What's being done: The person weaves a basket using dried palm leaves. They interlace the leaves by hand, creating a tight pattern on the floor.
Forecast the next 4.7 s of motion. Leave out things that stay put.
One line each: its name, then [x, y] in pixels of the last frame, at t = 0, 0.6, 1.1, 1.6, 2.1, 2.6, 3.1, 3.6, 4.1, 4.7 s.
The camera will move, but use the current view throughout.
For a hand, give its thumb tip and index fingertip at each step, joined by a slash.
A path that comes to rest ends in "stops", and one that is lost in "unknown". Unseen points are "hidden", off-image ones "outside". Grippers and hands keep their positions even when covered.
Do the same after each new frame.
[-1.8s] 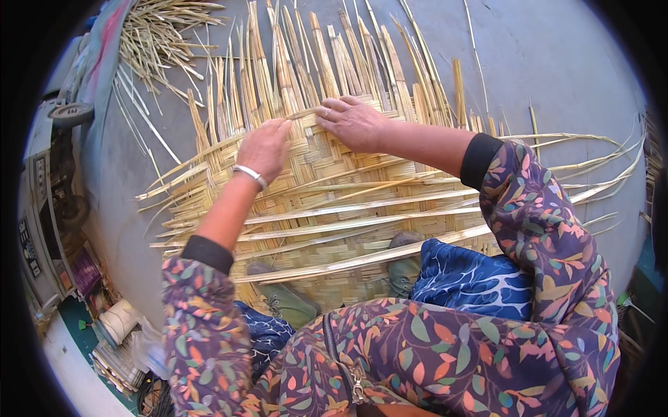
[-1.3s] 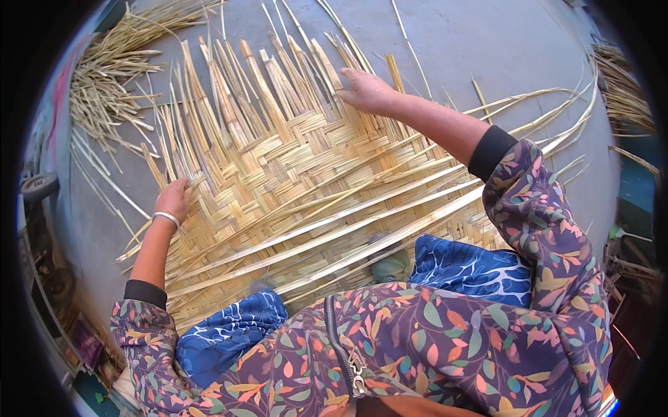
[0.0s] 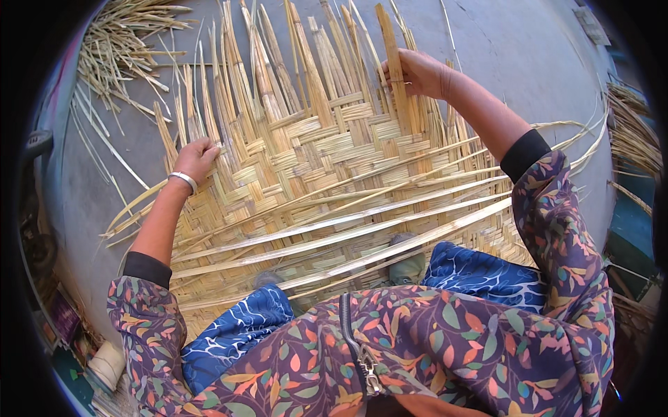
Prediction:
long dried palm leaf strip: hidden hidden hidden hidden hidden hidden [201, 160] [177, 166] [160, 183] [164, 169]
wide dried palm leaf strip: [395, 68] [386, 68] [383, 71] [377, 69] [385, 70] [383, 69] hidden hidden hidden hidden
left hand: [215, 151]/[208, 155] [245, 147]/[245, 124] [268, 151]/[279, 123] [261, 143]/[279, 125] [316, 140]/[330, 108] [296, 140]/[312, 112] [196, 162]/[194, 160] [170, 170]/[164, 176] [146, 196]/[147, 194] [139, 184]/[139, 185]
right hand: [388, 52]/[378, 70] [379, 56]/[375, 75] [375, 61]/[372, 80] [378, 61]/[376, 80] [380, 58]/[370, 77] [380, 82]/[390, 60] [373, 145]/[357, 119] [355, 131]/[352, 116] [229, 145]/[232, 134] [222, 147]/[231, 143]

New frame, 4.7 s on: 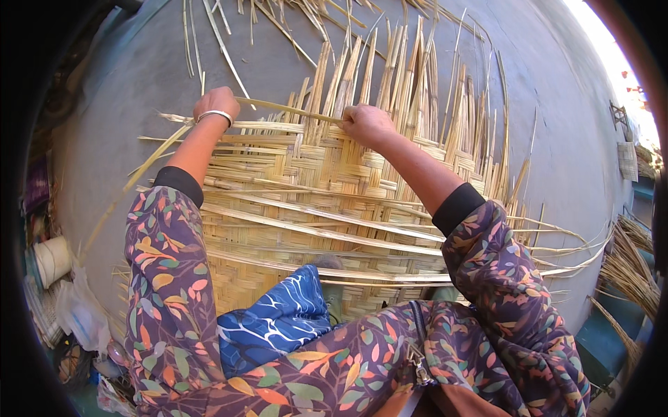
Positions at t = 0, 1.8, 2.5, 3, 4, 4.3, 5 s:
long dried palm leaf strip: [269, 105] [292, 90] [320, 59] [353, 51] [299, 46] [278, 55] [275, 74]
left hand: [228, 101]/[224, 101] [305, 132]/[308, 133] [318, 93]/[316, 85] [332, 96]/[328, 96] [308, 11]/outside [258, 46]/[254, 26] [292, 93]/[289, 87]
right hand: [343, 126]/[350, 127] [340, 120]/[345, 121] [335, 111]/[341, 113] [337, 112]/[343, 113] [335, 118]/[332, 117] stops

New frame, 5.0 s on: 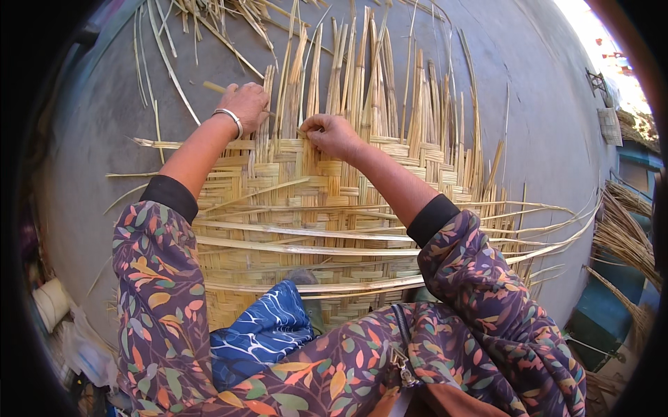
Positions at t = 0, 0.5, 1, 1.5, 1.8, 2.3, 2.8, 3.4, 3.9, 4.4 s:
long dried palm leaf strip: [245, 99] [240, 131] [237, 143] [242, 141] [249, 141] stops
flat dried palm leaf strip: hidden hidden hidden hidden hidden hidden [316, 90] [315, 79] [324, 66] [331, 66]
left hand: [264, 115]/[262, 108] [254, 128]/[247, 132] [253, 140]/[246, 142] [256, 146]/[250, 132] [273, 144]/[271, 120] [293, 161]/[304, 147] [311, 139]/[299, 127] [321, 116]/[311, 108] [321, 100]/[311, 93] [329, 87]/[324, 88]
right hand: [308, 133]/[304, 131] [321, 138]/[310, 131] [322, 145]/[309, 140] [333, 177]/[314, 156] [361, 161]/[366, 136] [333, 155]/[355, 124] [329, 149]/[353, 117] [335, 151]/[353, 123] [350, 150]/[359, 124] [354, 154]/[360, 132]

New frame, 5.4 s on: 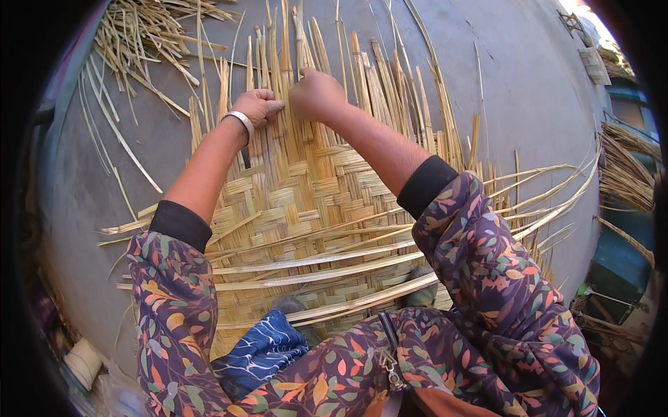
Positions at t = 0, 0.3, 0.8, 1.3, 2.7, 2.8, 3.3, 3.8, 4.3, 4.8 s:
flat dried palm leaf strip: [274, 89] [276, 91] [286, 83] [274, 77] outside outside outside outside outside [218, 224]
left hand: [284, 103]/[277, 105] [282, 102]/[275, 107] [281, 98]/[279, 101] [278, 113]/[274, 107] [281, 18]/[290, 21] [282, 14]/[293, 19] [287, 15]/[300, 24] [299, 21]/[303, 32] [226, 91]/[223, 55] [231, 214]/[226, 209]
right hand: [298, 90]/[303, 80] [281, 105]/[292, 94] [289, 103]/[295, 95] [277, 86]/[285, 72] outside outside outside outside [286, 99]/[288, 105] [294, 191]/[299, 182]

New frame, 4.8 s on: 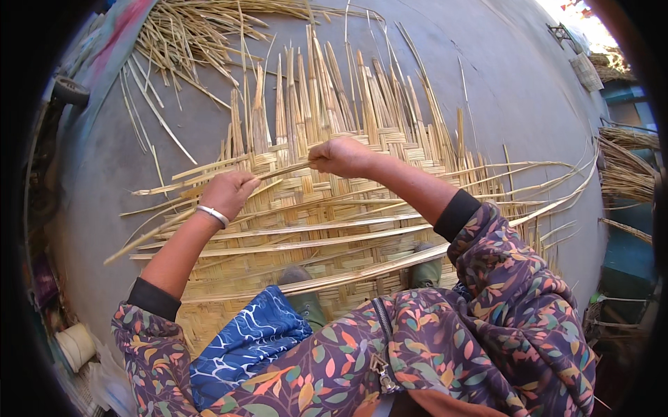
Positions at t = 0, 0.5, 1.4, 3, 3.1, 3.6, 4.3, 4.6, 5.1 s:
thin dried palm leaf piece: [246, 198] [240, 202] [229, 208] [266, 198] [268, 197] [275, 185] [292, 188] [281, 173] [277, 128]
flat dried palm leaf strip: [245, 183] [264, 207] [276, 225] [287, 200] [288, 200] [286, 190] [298, 186] [285, 170] [276, 139]
left hand: [256, 182]/[252, 181] [267, 205]/[268, 213] [242, 205]/[238, 203] [274, 195]/[278, 207] [277, 192]/[282, 204] [284, 185]/[288, 199] [299, 185]/[303, 198] [291, 165]/[291, 175] [285, 115]/[289, 122]
right hand: [311, 167]/[315, 164] [282, 181]/[280, 188] [297, 189]/[296, 192] [312, 148]/[311, 151] [309, 151]/[306, 153] [314, 146]/[306, 144] [316, 149]/[313, 151] [323, 135]/[316, 136] [308, 107]/[313, 102]

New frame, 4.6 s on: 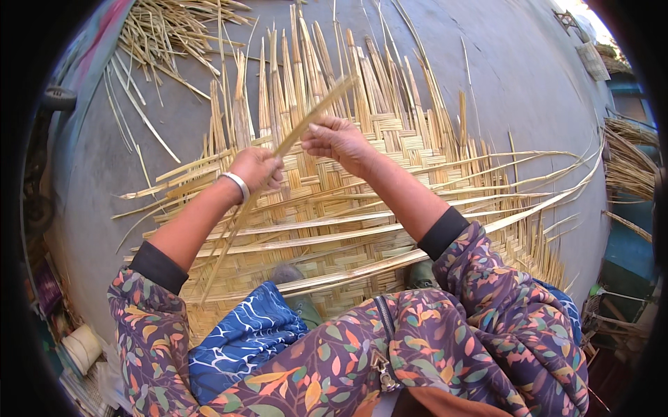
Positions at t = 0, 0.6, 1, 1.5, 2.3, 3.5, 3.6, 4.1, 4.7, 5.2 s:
thin dried palm leaf piece: [269, 167] [264, 118] [254, 117] [256, 119] [251, 116] [256, 112] [258, 111] [262, 116] [271, 120] [287, 121]
flat dried palm leaf strip: [274, 163] [265, 128] [254, 132] [256, 132] [259, 135] [259, 138] [261, 137] [273, 110] [294, 116] [308, 119]
left hand: [280, 157]/[281, 167] [274, 102]/[278, 109] [261, 108]/[264, 113] [264, 106]/[264, 109] [259, 101]/[264, 105] [263, 96]/[269, 101] [266, 95]/[271, 100] [281, 104]/[281, 111] [261, 122]/[253, 123] [305, 122]/[306, 109]
right hand: [313, 124]/[306, 125] [297, 92]/[304, 86] [290, 98]/[293, 97] [282, 98]/[295, 91] [282, 96]/[287, 93] [275, 87]/[274, 88] [276, 87]/[275, 87] [323, 67]/[318, 61] [358, 108]/[355, 103] [355, 114]/[351, 110]

